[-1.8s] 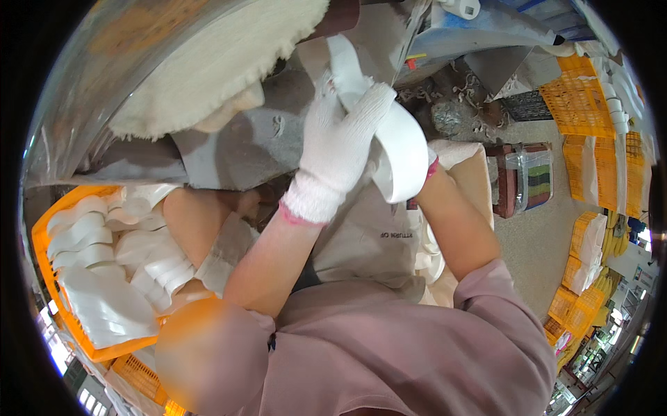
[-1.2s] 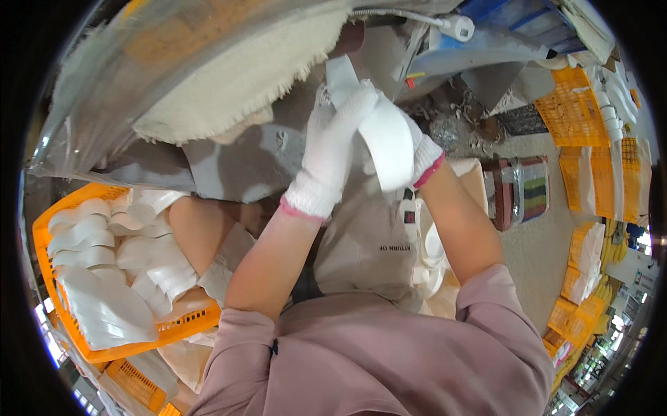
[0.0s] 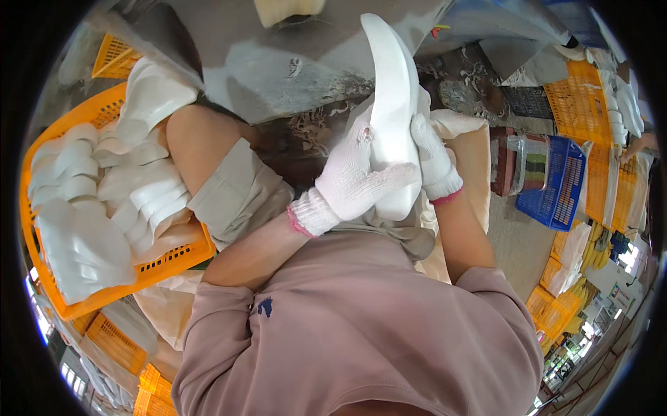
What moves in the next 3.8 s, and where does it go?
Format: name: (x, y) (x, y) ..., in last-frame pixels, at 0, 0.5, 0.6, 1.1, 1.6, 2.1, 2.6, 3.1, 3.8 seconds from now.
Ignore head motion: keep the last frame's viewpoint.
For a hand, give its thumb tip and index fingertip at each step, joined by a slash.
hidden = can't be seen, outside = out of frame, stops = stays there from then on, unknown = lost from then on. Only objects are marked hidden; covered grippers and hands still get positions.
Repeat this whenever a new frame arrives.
white shoe sole: (395, 114) (428, 36) (425, 41) (394, 76) (403, 114) (403, 143) (319, 63) (343, 102) (459, 157)
left hand: (407, 171)/(395, 108) (424, 5)/(409, 5) (428, 4)/(411, 1) (411, 85)/(395, 47) (425, 159)/(407, 91) (348, 128)/(356, 108) (276, 24)/(306, 23) (284, 49)/(329, 41) (245, 109)/(240, 97)
right hand: (415, 113)/(386, 103) (390, 54)/(380, 24) (395, 49)/(376, 33) (405, 58)/(386, 55) (405, 108)/(377, 100) (411, 172)/(422, 120) (317, 89)/(317, 66) (350, 182)/(331, 146) (443, 221)/(444, 202)

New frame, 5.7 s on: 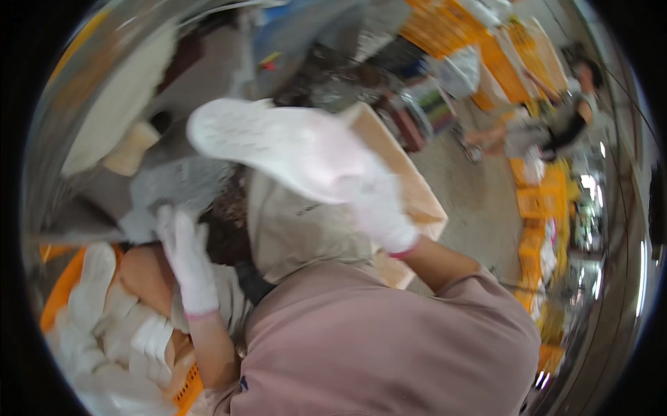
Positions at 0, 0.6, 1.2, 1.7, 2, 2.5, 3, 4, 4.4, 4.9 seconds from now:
white shoe sole: (281, 146) (207, 109) (237, 87) (231, 150) (216, 117) (187, 150) (198, 170) (178, 145) (202, 164) (227, 171)
left hand: (165, 216)/(164, 207) (174, 111)/(176, 109) (202, 93)/(207, 89) (215, 135)/(211, 138) (187, 120)/(212, 110) (162, 143)/(169, 131) (148, 141)/(169, 121) (181, 149)/(168, 145) (160, 141)/(171, 129) (155, 148)/(170, 132)
right hand: (337, 189)/(332, 170) (227, 98)/(223, 74) (229, 100)/(244, 59) (198, 96)/(201, 74) (238, 168)/(212, 153) (173, 174)/(164, 155) (177, 214)/(178, 205) (158, 186)/(164, 155) (197, 202)/(189, 179) (242, 180)/(240, 165)

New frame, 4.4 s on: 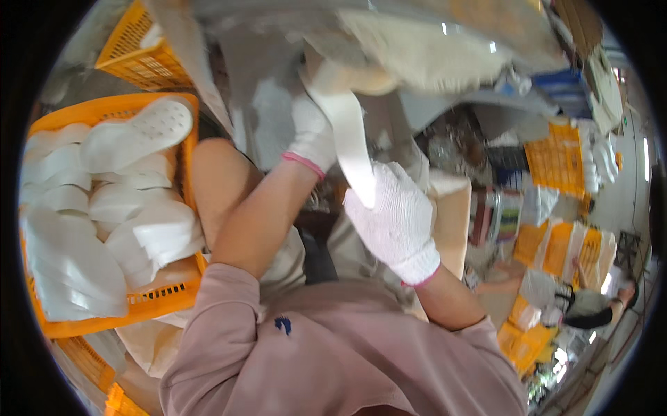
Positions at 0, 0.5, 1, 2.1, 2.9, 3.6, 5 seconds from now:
white shoe sole: (349, 135) (366, 161) (373, 113) hidden hidden hidden hidden
white shoe sole: (135, 135) (135, 135) (135, 135) (99, 175) (356, 102) (359, 91) (367, 153)
left hand: (324, 79)/(341, 78) (317, 81)/(338, 80) (363, 92)/(370, 83) (122, 169)/(144, 131) (342, 104)/(332, 95) (344, 80)/(324, 76) (329, 60)/(370, 77)
right hand: (349, 176)/(356, 149) (399, 193)/(396, 174) (395, 150)/(399, 126) (410, 228)/(415, 203) (417, 73)/(415, 73) (413, 71)/(417, 71) (345, 139)/(351, 104)

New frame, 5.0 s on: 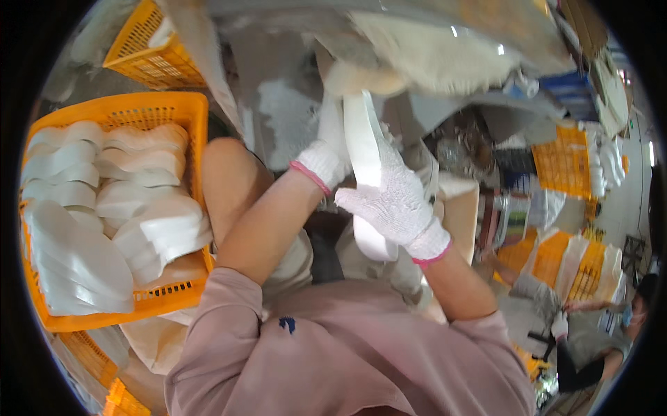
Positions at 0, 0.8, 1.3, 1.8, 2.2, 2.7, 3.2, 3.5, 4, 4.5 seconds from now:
white shoe sole: (367, 166) (348, 107) (350, 113) (349, 117) (351, 170) (422, 172) hidden hidden hidden hidden
stack of white shoe soles: (162, 234) (162, 234) (162, 234) (162, 234) (162, 234) (162, 234) (148, 199) (160, 208) (151, 218) (163, 224)
left hand: (329, 74)/(370, 89) (320, 74)/(352, 75) (337, 94)/(349, 84) (322, 83)/(339, 84) (315, 97)/(343, 98) (307, 189)/(298, 160) (148, 161)/(130, 149) (173, 216)/(155, 212) (154, 212)/(149, 201) (147, 210)/(146, 199)
right hand: (345, 156)/(350, 120) (331, 149)/(351, 124) (329, 128)/(354, 107) (343, 163)/(343, 149) (373, 206)/(385, 183) (426, 237)/(433, 214) (412, 215)/(417, 194) (388, 225)/(389, 206) (175, 166)/(171, 155) (187, 292)/(189, 284)

